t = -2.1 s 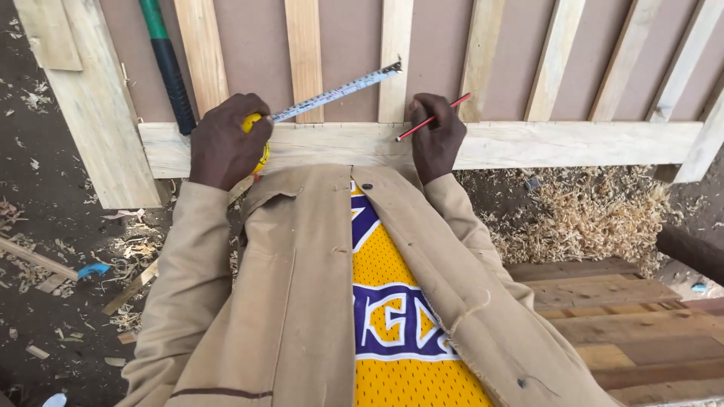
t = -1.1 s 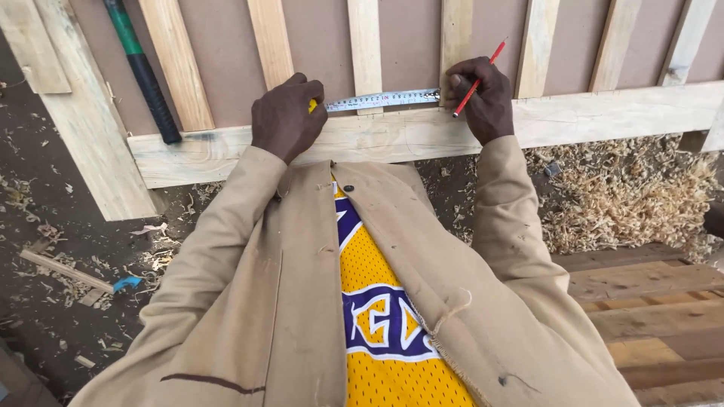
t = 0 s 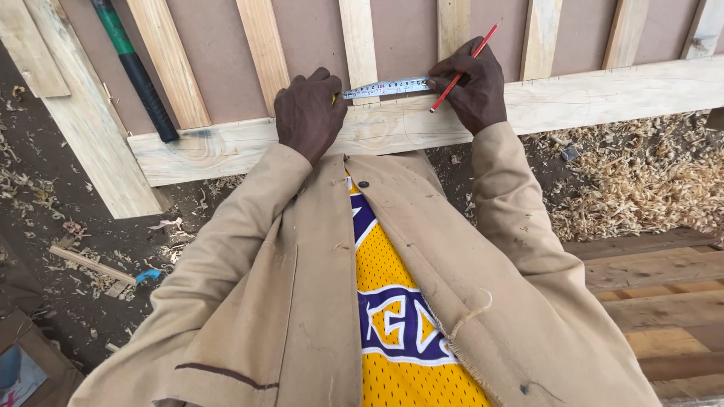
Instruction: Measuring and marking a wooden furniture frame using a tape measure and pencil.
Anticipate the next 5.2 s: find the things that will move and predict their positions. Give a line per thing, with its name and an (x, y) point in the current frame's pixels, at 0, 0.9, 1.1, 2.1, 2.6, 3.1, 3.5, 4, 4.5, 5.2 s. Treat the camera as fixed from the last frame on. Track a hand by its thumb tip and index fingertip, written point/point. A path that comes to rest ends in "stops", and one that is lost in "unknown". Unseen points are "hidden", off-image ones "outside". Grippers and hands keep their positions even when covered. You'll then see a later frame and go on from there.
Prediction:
yellow tape measure: (333, 102) (340, 100) (341, 99) (421, 121) (473, 123) (574, 93) (584, 93) (628, 83) (635, 84) (479, 135)
red pencil: (464, 68) (464, 65) (467, 66) outside outside outside outside outside outside outside
left hand: (342, 93)/(335, 103) (346, 94)/(347, 100) (349, 94)/(348, 103) (449, 98)/(437, 103) (501, 95)/(486, 104) (602, 64)/(584, 73) (598, 66)/(588, 73) (587, 68)/(583, 74) (589, 69)/(583, 76) (498, 104)/(484, 111)
right hand: (427, 84)/(430, 72) (426, 85)/(430, 75) (428, 84)/(432, 74) outside outside outside outside outside outside outside

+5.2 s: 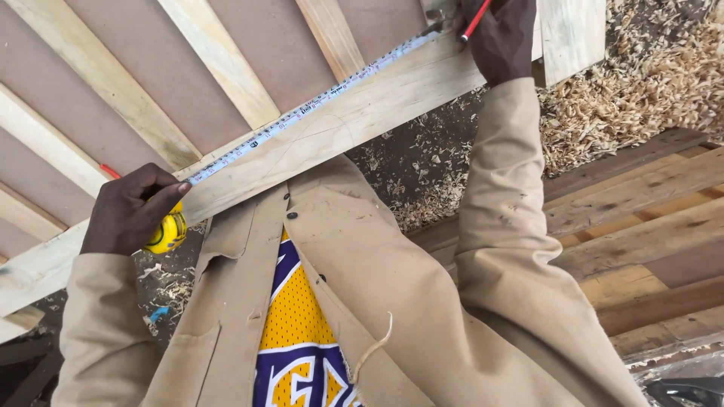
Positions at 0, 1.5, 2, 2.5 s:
yellow tape measure: (166, 230) (154, 216) (102, 277) (101, 257)
red pencil: (477, 17) (460, 25) (355, 71) (348, 76)
left hand: (186, 185)/(174, 197) (163, 176)/(156, 185) (113, 234)/(107, 245) (113, 218)/(104, 224)
right hand: outside/(470, 17) (426, 3)/outside (346, 57)/(346, 61) (346, 63)/(346, 67)

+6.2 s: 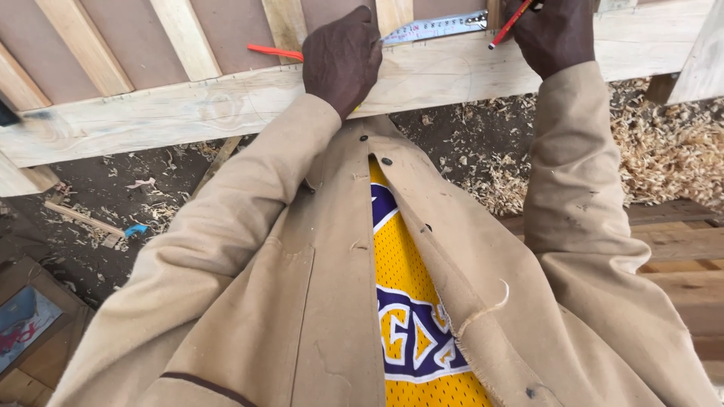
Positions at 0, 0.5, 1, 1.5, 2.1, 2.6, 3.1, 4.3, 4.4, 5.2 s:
yellow tape measure: (358, 90) (367, 70) (280, 108) (243, 118) (256, 110) (262, 115) (193, 131) (161, 131) (163, 133) (157, 116)
red pencil: hidden (513, 17) (518, 13) (397, 34) (381, 28) (383, 25) (357, 53) (250, 42) stops
pale wooden slat: (187, 40) (187, 40) (187, 40) (187, 40) (187, 40) (187, 40) (187, 40) (187, 40) (187, 40) (168, 25)
left hand: (377, 38)/(369, 51) (372, 43)/(367, 56) (310, 59)/(305, 67) (267, 63)/(250, 86) (274, 57)/(260, 75) (272, 61)/(261, 82) (202, 77)/(207, 81) (173, 82)/(165, 95) (173, 84)/(169, 95) (168, 79)/(193, 52)

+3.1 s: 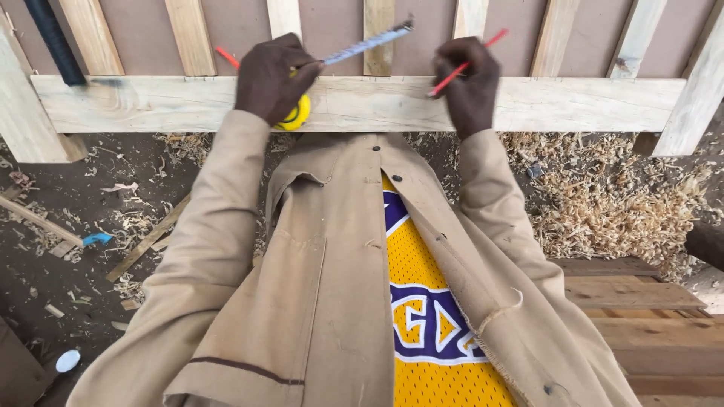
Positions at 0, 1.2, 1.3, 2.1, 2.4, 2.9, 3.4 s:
yellow tape measure: (293, 111) (252, 110) (253, 112) (250, 96) (249, 95) (248, 106) (259, 108)
red pencil: (467, 63) (370, 43) stops
left hand: (322, 63)/(318, 70) (272, 69)/(258, 80) (272, 71)/(263, 81) (272, 65)/(300, 47) (278, 69)/(296, 50) (285, 73)/(260, 69) (276, 71)/(265, 71)
right hand: (437, 59)/(441, 54) (350, 63)/(342, 57) (349, 65)/(342, 56) (347, 64)/(343, 60) (348, 65)/(343, 59) (353, 64)/(345, 60) (354, 65)/(344, 60)

